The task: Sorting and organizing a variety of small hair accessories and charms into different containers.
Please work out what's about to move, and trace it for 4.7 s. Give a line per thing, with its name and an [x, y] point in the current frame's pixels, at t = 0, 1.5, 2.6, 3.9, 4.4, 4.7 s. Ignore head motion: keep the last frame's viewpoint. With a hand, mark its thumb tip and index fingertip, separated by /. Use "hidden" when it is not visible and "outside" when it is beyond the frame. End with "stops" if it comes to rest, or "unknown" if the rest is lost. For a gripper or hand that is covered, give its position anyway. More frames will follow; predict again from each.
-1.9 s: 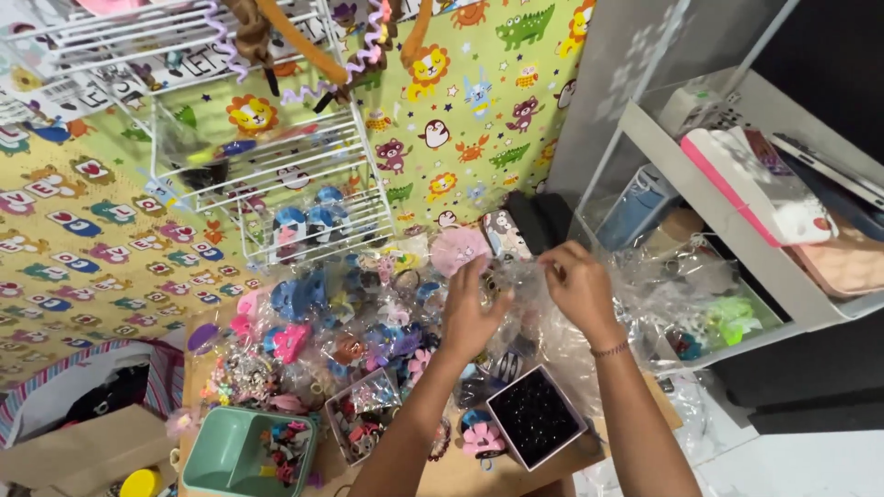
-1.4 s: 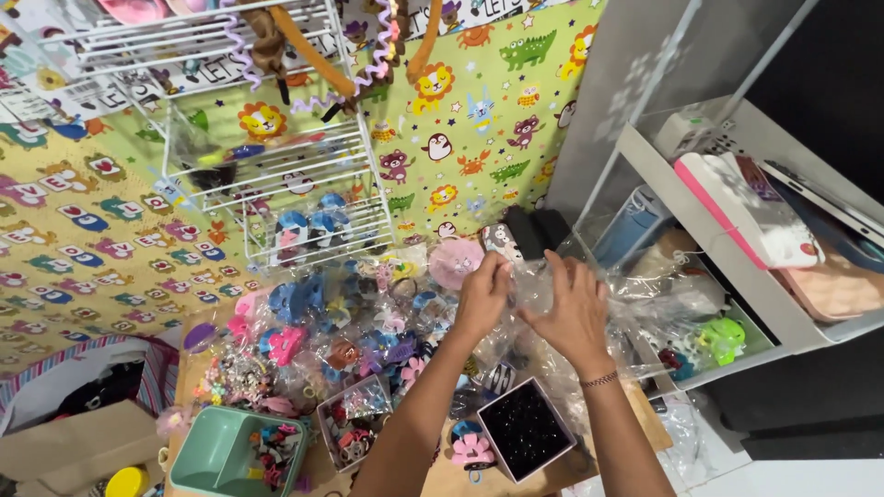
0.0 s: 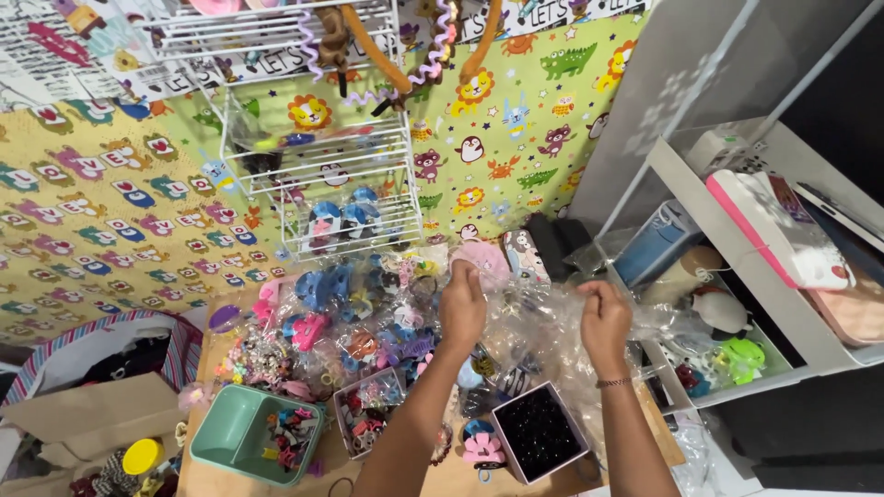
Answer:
small clear plastic bag: [522, 300] [455, 328] [362, 395] [364, 456] [341, 472] [345, 463]
left hand: [471, 275]/[474, 275] [400, 280]/[414, 299] [300, 403]/[300, 405] [354, 449]/[345, 432] [311, 433]/[319, 436] [310, 430]/[313, 427]
right hand: [593, 296]/[578, 292] [502, 326]/[500, 354] [432, 366]/[481, 314] [389, 453]/[381, 460] [381, 451]/[356, 456] [391, 438]/[370, 456]

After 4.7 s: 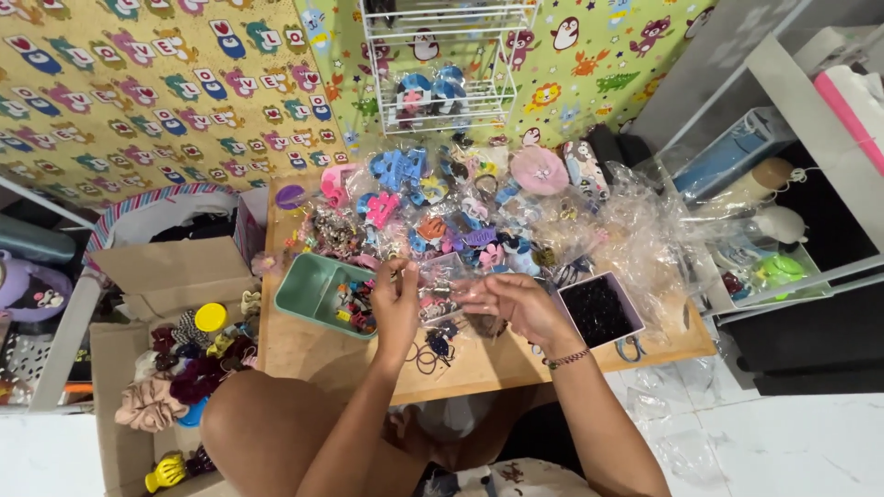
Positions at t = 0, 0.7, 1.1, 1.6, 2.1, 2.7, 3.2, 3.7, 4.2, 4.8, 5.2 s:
pink and blue flower hair claw clip: [537, 321] [537, 321] [537, 321] [537, 321] [537, 321] [537, 321] [537, 321] [525, 327] [528, 329] [527, 322] [530, 241]
small clear plastic bag: [445, 294] [458, 296] [454, 297] [453, 312] [457, 307] [474, 330] [478, 297] [434, 305] [431, 306] [430, 305] [449, 310]
left hand: [411, 265]/[413, 264] [434, 278]/[440, 285] [426, 282]/[432, 285] [429, 278]/[437, 286] [437, 282]/[429, 274] [479, 361]/[478, 279] [472, 321]/[437, 249] [419, 294]/[445, 255] [407, 289]/[445, 253] [407, 290]/[444, 254] [432, 306]/[462, 264]
right hand: [490, 276]/[469, 289] [487, 290]/[464, 258] [470, 311]/[462, 260] [488, 321]/[465, 274] [480, 302]/[450, 298] [475, 296]/[454, 289] [535, 275]/[528, 268] [523, 330]/[531, 315] [523, 331]/[535, 312] [537, 329]/[538, 314] [545, 244]/[543, 237]

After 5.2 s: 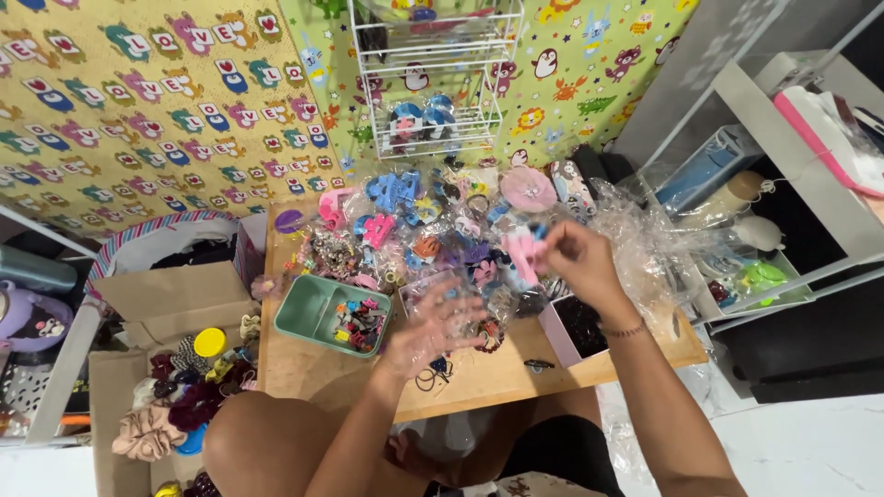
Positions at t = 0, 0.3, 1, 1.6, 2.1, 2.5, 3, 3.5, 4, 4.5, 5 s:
pink and blue flower hair claw clip: [525, 255] [443, 248] [458, 274] [460, 274] [460, 272] [461, 285] [471, 290] [468, 308] [471, 328] [470, 320] [466, 327]
small clear plastic bag: [449, 324] [455, 336] [450, 341] [451, 337] [458, 329] [468, 341] [453, 338] [448, 355] [454, 367] [452, 366] [447, 365]
left hand: [432, 320]/[460, 280] [452, 333]/[480, 295] [436, 330]/[473, 296] [435, 328]/[475, 297] [435, 302]/[468, 293] [446, 302]/[446, 289] [436, 299]/[433, 300] [436, 301]/[428, 294] [439, 308]/[434, 298] stops
right hand: [539, 258]/[537, 251] [457, 254]/[465, 242] [474, 281]/[447, 240] [481, 280]/[465, 259] [477, 269]/[450, 251] [476, 280]/[451, 270] [484, 284]/[471, 272] [478, 313]/[464, 299] [489, 334]/[465, 319] [487, 323]/[467, 314] [485, 336]/[462, 313]

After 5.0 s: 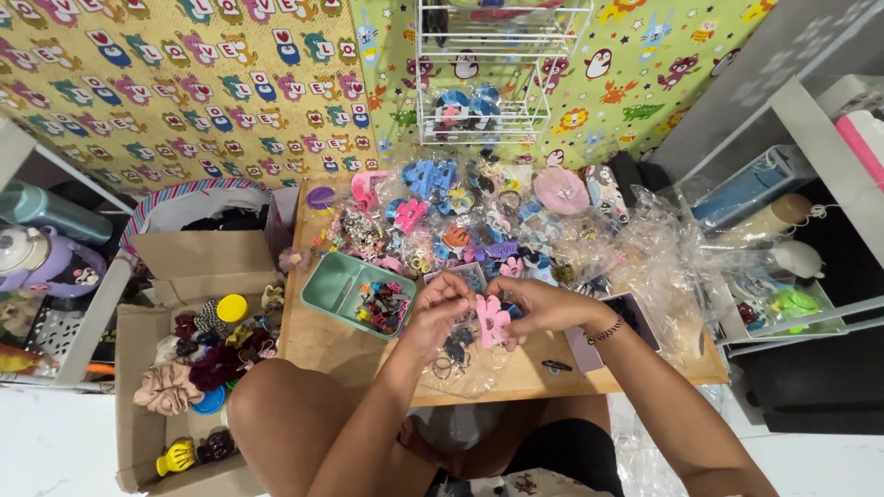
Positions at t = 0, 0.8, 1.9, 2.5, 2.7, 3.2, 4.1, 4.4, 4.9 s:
pink and blue flower hair claw clip: [492, 320] [492, 335] [477, 358] [490, 309] [478, 320] [464, 323] [487, 333] stops
small clear plastic bag: [468, 356] [479, 354] [476, 346] [490, 310] [484, 319] [478, 322] [491, 317] [495, 316] [502, 317]
left hand: [465, 301]/[463, 288] [469, 301]/[464, 290] [445, 274]/[469, 267] [466, 289]/[465, 286] [464, 291]/[464, 288] [458, 282]/[461, 283] [459, 287]/[462, 294] [464, 297]/[474, 289] [481, 310]/[478, 313]
right hand: [509, 332]/[487, 306] [503, 335]/[491, 317] [494, 335]/[488, 333] [517, 314]/[516, 310] [503, 326]/[504, 317] [539, 292]/[500, 311] [527, 303]/[528, 293] [536, 302]/[529, 285] [543, 324]/[536, 335]

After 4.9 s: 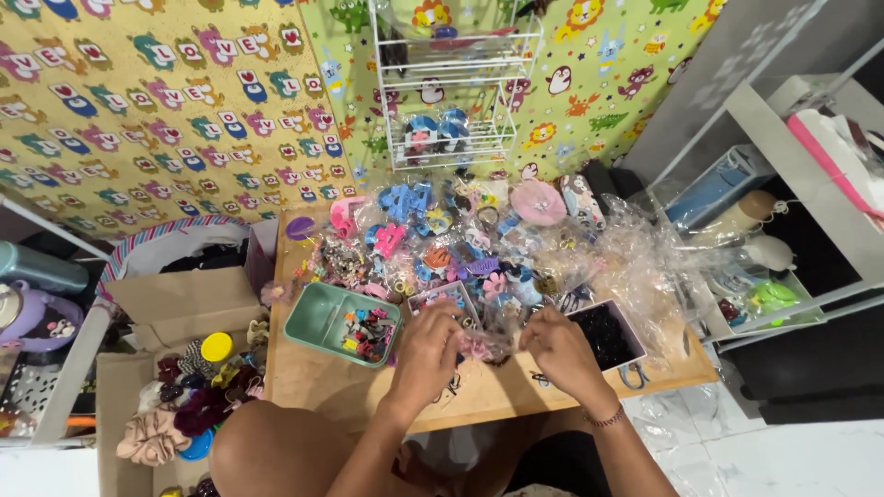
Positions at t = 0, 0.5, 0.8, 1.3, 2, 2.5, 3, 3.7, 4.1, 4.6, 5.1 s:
pink and blue flower hair claw clip: [479, 347] [480, 377] [477, 374] [478, 377] [496, 217] stops
small clear plastic bag: [489, 335] [480, 367] [480, 361] [476, 364] [498, 218] stops
small clear plastic bag: hidden hidden hidden hidden hidden hidden [517, 296] [520, 314] [513, 318] [496, 320] [500, 324]
left hand: [463, 332]/[460, 335] [460, 338]/[463, 332] [460, 327]/[462, 324] [457, 322]/[461, 325] [434, 308]/[432, 299] [504, 312]/[504, 302] [520, 299]/[503, 288] [503, 298]/[479, 297] [475, 318]/[471, 319] [460, 326]/[458, 325] [471, 329]/[467, 317]
right hand: [528, 340]/[522, 352] [497, 356]/[490, 353] [515, 348]/[524, 360] [503, 351]/[488, 338] [550, 247]/[558, 227] [652, 290]/[649, 277] [596, 295]/[587, 287] [545, 304]/[537, 292] [552, 317]/[549, 301] [519, 330]/[522, 310] [524, 318]/[526, 314]

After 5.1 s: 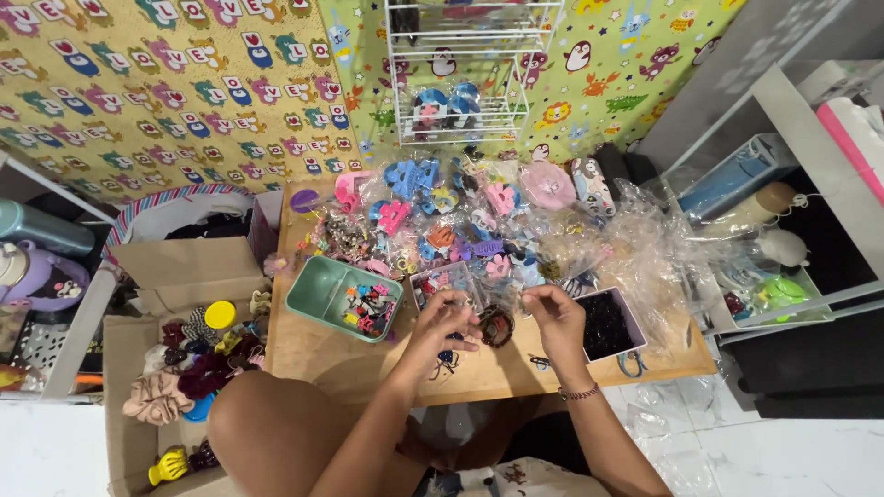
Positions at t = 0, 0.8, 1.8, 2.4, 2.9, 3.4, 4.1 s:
small clear plastic bag: [497, 304] [510, 305] [494, 311] [492, 331] [494, 331] [486, 335] [489, 316]
left hand: [467, 307]/[464, 295] [475, 329]/[475, 300] [488, 353]/[484, 306] [475, 320]/[480, 318] [477, 321]/[479, 322] [468, 317]/[470, 314] [448, 304]/[453, 311]
right hand: [522, 299]/[524, 295] [547, 298]/[547, 281] [528, 311]/[526, 306] [510, 322]/[504, 323] [499, 313]/[509, 307] [496, 319]/[500, 321] [542, 296]/[542, 290]

